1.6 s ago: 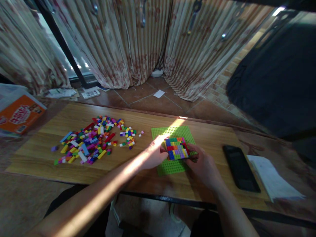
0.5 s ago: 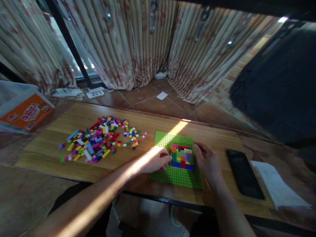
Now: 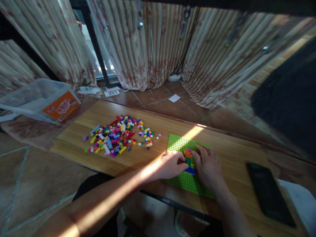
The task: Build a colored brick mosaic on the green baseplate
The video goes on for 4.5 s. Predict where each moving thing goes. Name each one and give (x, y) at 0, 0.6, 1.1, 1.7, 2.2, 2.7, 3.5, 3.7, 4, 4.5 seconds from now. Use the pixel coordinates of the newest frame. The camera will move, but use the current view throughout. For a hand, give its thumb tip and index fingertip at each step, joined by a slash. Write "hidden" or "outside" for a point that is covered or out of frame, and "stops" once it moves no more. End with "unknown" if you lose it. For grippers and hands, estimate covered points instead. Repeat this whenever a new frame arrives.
long red brick: hidden hidden hidden hidden hidden (123, 122) (176, 152) (176, 153) (175, 149) (160, 142)
long red brick: hidden hidden hidden hidden (117, 119) (127, 121) (172, 144) (171, 145) (158, 132) (154, 130)
left hand: (187, 166)/(185, 166) (143, 132)/(144, 134) (113, 122)/(114, 122) (113, 118)/(114, 116) (114, 121)/(117, 121) (126, 127)/(127, 127) (174, 150)/(174, 148) (174, 151)/(175, 150) (159, 134)/(160, 132) (156, 136)/(158, 136)
right hand: (193, 152)/(195, 146) (183, 154)/(186, 147) (183, 155)/(184, 149) (183, 155)/(184, 150) (183, 154)/(184, 149) (182, 153)/(184, 148) (177, 149)/(172, 151) (177, 148)/(174, 155) (171, 151)/(167, 151) (162, 145)/(158, 142)

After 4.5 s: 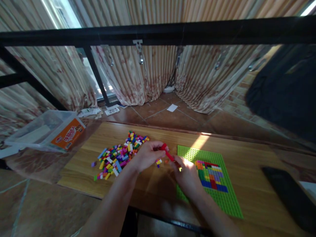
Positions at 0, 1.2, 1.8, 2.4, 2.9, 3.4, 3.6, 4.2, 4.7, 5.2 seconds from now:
pile of loose colored bricks: (121, 157) (124, 160) (132, 159) (129, 161) (133, 159) (140, 160) (144, 161) (155, 164) (160, 164) (160, 164)
long red brick: (171, 158) (155, 143) (152, 148) (78, 203) (95, 186) (101, 186) (105, 187) (119, 190) (180, 178) (227, 156)
long red brick: (164, 147) (96, 150) (116, 151) (113, 130) (140, 133) (149, 137) (152, 137) (161, 136) (160, 129) (196, 156)
left hand: (167, 154)/(168, 153) (100, 153)/(104, 154) (117, 153)/(121, 150) (114, 131)/(119, 132) (139, 134)/(143, 137) (149, 138)/(154, 141) (153, 138)/(157, 142) (161, 137)/(163, 142) (162, 132)/(165, 130) (198, 160)/(201, 158)
right hand: (174, 161)/(169, 159) (156, 144)/(156, 144) (153, 150)/(153, 148) (85, 203)/(80, 207) (100, 186)/(95, 187) (105, 187)/(101, 189) (111, 187)/(106, 189) (124, 190)/(119, 191) (184, 182)/(177, 177) (231, 160)/(224, 155)

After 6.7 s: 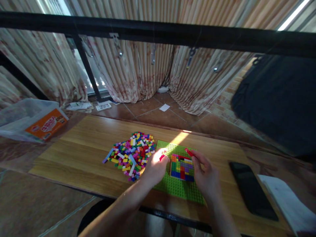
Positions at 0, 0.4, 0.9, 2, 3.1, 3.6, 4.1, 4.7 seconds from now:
long red brick: (190, 153) (185, 152) (177, 156) (181, 157) (175, 159) stops
long red brick: (162, 157) (166, 155) hidden (161, 153) (165, 161) (166, 161) (168, 159) (174, 155)
left hand: (166, 157)/(170, 155) (173, 155)/(175, 152) (180, 153)/(180, 153) (168, 153)/(168, 150) (168, 160)/(173, 164) (168, 160)/(173, 164) (167, 149)/(173, 158) (171, 150)/(178, 157)
right hand: (193, 157)/(190, 152) (189, 159)/(187, 155) (182, 167)/(185, 153) (180, 162)/(181, 151) (173, 164)/(172, 154) (172, 164)/(172, 155) (184, 162)/(182, 152) (172, 171)/(168, 165)

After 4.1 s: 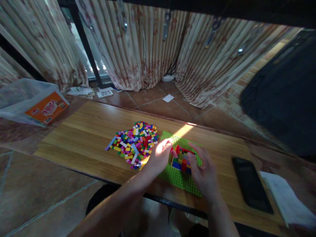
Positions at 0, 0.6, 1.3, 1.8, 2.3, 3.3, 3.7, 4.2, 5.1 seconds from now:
long red brick: (171, 150) (179, 147) (196, 147) (183, 148) stops
left hand: (171, 141)/(176, 149) (176, 142)/(182, 149) (176, 152)/(176, 144) (176, 156)/(177, 142) (178, 156)/(182, 144) (181, 157)/(182, 146) (180, 158)/(181, 143) (152, 141)/(153, 137) (151, 137)/(153, 136)
right hand: (188, 155)/(187, 144) (175, 163)/(171, 157) (200, 152)/(196, 150) (189, 149)/(184, 149) (188, 150)/(183, 149) (187, 150)/(183, 149) (193, 145)/(186, 147) (190, 147)/(185, 149) (195, 146)/(189, 146)

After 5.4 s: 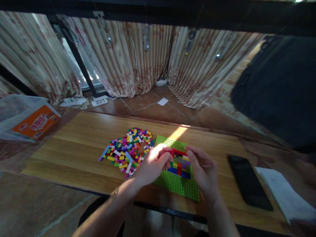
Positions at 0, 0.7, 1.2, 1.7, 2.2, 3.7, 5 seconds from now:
red brick: (170, 152) (198, 156) (191, 161) (186, 161) (187, 160) (186, 158) (186, 161)
left hand: (170, 153)/(171, 155) (172, 153)/(173, 154) (171, 154)/(174, 155) (171, 155)/(174, 157) (169, 155)/(172, 155) (171, 163)/(173, 154) (131, 141)/(132, 137)
right hand: (189, 153)/(186, 149) (203, 151)/(202, 146) (190, 155)/(189, 155) (189, 154)/(185, 154) (186, 169)/(187, 155) (183, 165)/(184, 154) (179, 173)/(180, 150)

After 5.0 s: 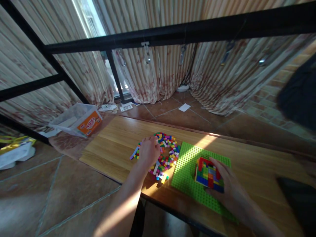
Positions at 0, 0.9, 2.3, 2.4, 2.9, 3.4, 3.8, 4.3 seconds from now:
small yellow brick: hidden (177, 146) (199, 158) (200, 159) (200, 161) stops
small white brick: hidden (183, 146) (234, 168) (230, 167) (227, 168) (224, 169) stops
left hand: (158, 144)/(159, 140) (186, 152)/(182, 145) (202, 163)/(201, 158) (203, 163)/(202, 159) (203, 166)/(204, 163) (203, 167)/(206, 164) stops
right hand: (208, 184)/(210, 159) (239, 177)/(238, 161) (234, 170)/(232, 165) (230, 168)/(229, 164) (224, 166)/(221, 164) stops

